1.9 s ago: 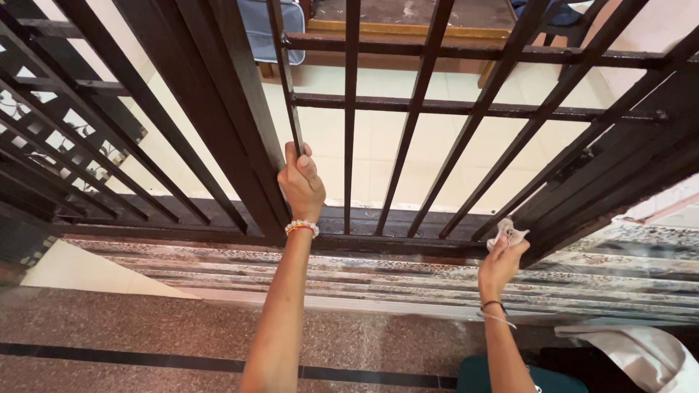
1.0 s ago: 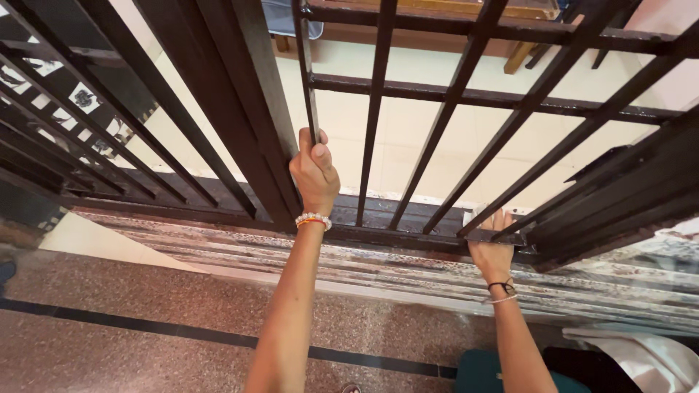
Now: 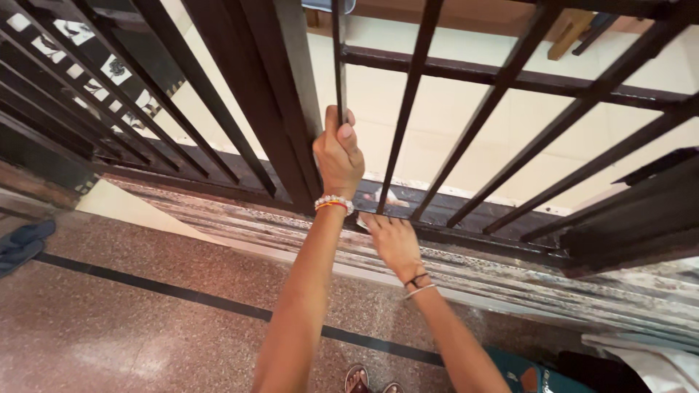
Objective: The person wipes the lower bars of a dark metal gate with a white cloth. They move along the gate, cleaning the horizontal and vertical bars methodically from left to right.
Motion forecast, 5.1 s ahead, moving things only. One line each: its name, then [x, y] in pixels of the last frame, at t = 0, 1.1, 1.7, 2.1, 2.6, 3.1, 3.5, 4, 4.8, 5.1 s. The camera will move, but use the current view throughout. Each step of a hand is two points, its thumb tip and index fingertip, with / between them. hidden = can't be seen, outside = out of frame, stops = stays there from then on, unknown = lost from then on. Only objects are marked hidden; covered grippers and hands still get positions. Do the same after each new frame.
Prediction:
white cloth: [382, 207] [450, 227] [467, 211] [413, 232] [418, 204] [373, 221] [377, 196] [461, 224] [501, 229] [492, 234]
right hand: [376, 231]/[368, 213] [420, 249]/[443, 211] [436, 232]/[459, 197] [392, 254]/[410, 215] [379, 226]/[404, 190] [344, 258]/[356, 222] [335, 220]/[344, 189] [431, 243]/[453, 210] [473, 251]/[495, 212] [464, 258]/[485, 224]

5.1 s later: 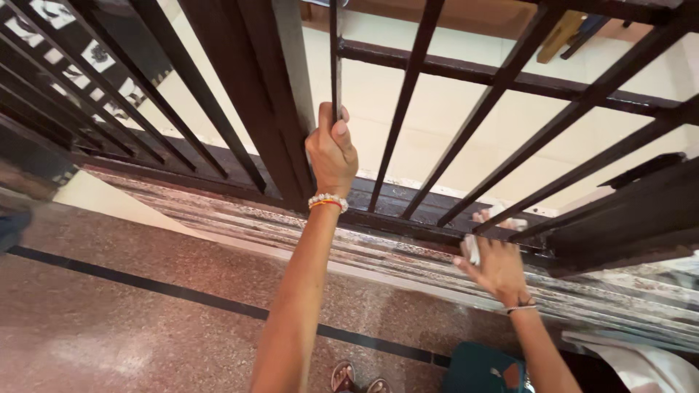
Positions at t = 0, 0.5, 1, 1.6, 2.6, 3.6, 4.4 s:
white cloth: [487, 231] [498, 219] [454, 223] [447, 207] [402, 200] [366, 197] [457, 219]
right hand: [458, 254]/[480, 221] [454, 236]/[486, 213] [420, 245]/[445, 217] [427, 210]/[435, 189] [382, 220]/[395, 195] [356, 232]/[359, 213] [439, 243]/[452, 230]

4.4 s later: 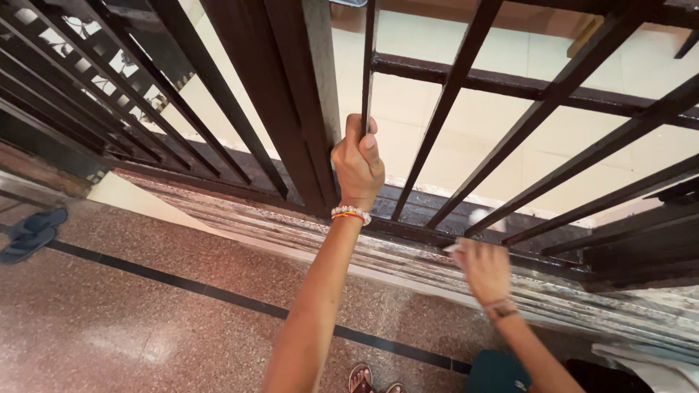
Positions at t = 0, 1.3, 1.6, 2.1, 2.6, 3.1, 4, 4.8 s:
white cloth: [474, 229] [540, 259] [585, 307] [650, 218] [557, 263] [546, 316] outside [600, 276]
left hand: [369, 133]/[373, 128] [363, 128]/[367, 125] [362, 130]/[368, 128] [357, 130]/[363, 124] [367, 154]/[354, 133] [520, 299]/[538, 295] outside [606, 262]/[592, 237]
right hand: [455, 254]/[469, 241] [535, 274]/[538, 253] [582, 300]/[596, 289] [672, 215]/outside [576, 261]/[586, 254] [547, 363]/[585, 314] [689, 190]/[673, 194] outside/[664, 212]

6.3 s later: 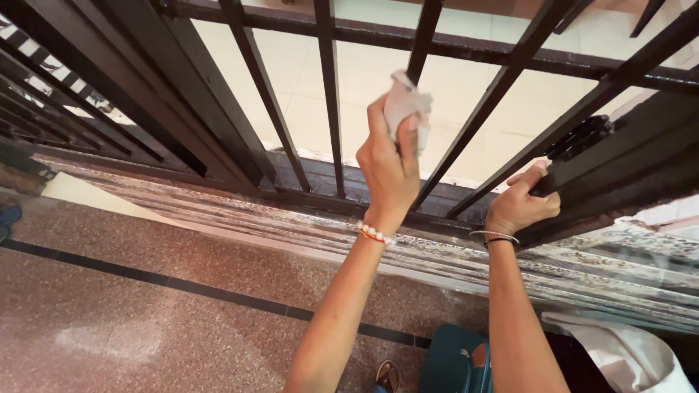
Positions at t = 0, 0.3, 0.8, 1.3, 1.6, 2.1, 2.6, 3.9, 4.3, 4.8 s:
white cloth: [407, 107] [388, 177] [398, 141] [391, 176] [386, 192] [340, 112] [327, 179] [293, 155] [291, 182] [209, 53]
left hand: [408, 118]/[395, 97] [395, 175]/[388, 166] [400, 159]/[388, 131] [372, 155]/[402, 161] [378, 198]/[379, 182] [337, 139]/[309, 110] [338, 185]/[339, 183] [300, 158]/[296, 151] [293, 180]/[290, 168] [215, 61]/[183, 37]
right hand: [545, 158]/[517, 176] [550, 160]/[518, 178] [550, 161]/[518, 179] [548, 161]/[516, 181] [546, 164]/[517, 180] [551, 170]/[545, 183] [540, 174]/[537, 182] [552, 180]/[553, 188] [555, 181]/[552, 188] [558, 182]/[557, 190]

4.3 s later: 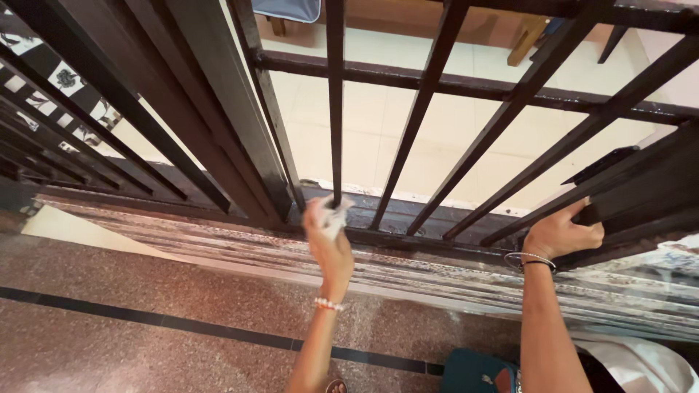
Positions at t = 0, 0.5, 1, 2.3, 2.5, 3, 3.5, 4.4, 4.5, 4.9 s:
white cloth: [333, 216] [276, 102] [306, 205] [294, 208] [295, 201] [335, 197] [342, 179] [371, 146] [370, 146] [342, 166]
left hand: [334, 214]/[331, 203] [282, 110]/[253, 89] [304, 209]/[286, 196] [298, 209]/[277, 194] [309, 203]/[286, 161] [338, 192]/[332, 181] [349, 181]/[326, 153] [385, 170]/[365, 113] [368, 149]/[365, 111] [356, 171]/[340, 146]
right hand: [586, 196]/[581, 202] [590, 196]/[588, 204] [591, 194]/[585, 200] [580, 190]/[574, 198] [580, 191]/[575, 197] [584, 194]/[575, 200] [589, 193]/[580, 197] [509, 182]/[601, 180] [511, 183]/[601, 185] [507, 184]/[596, 183]

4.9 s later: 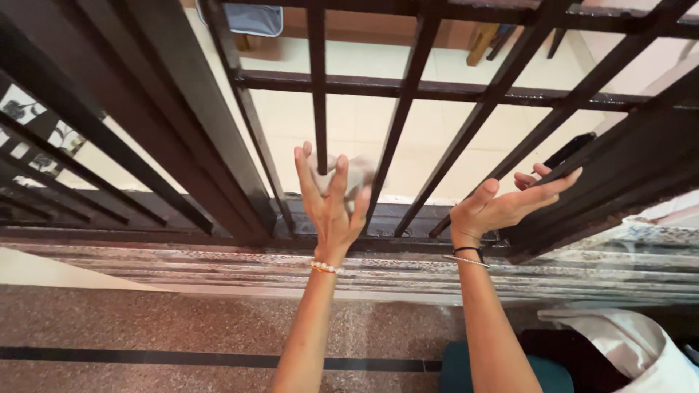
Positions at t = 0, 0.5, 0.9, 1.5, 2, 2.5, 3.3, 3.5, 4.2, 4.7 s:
white cloth: [341, 178] [348, 142] [335, 192] [357, 206] [390, 205] [386, 224] [418, 223] [394, 238] [388, 207] [305, 219]
left hand: [354, 182]/[339, 159] [346, 133]/[277, 112] [331, 184]/[316, 170] [371, 218]/[329, 195] [387, 197]/[376, 186] [395, 222]/[372, 207] [410, 230]/[405, 211] [395, 238]/[379, 217] [385, 201]/[375, 190] [323, 225]/[276, 201]
right hand: [498, 184]/[576, 177] [497, 186]/[577, 175] [498, 187]/[573, 176] [510, 185]/[580, 177] [508, 188]/[577, 178] [505, 186]/[578, 174] [507, 188]/[578, 177] [506, 187]/[578, 177] [510, 189]/[580, 179] [516, 187]/[584, 178]

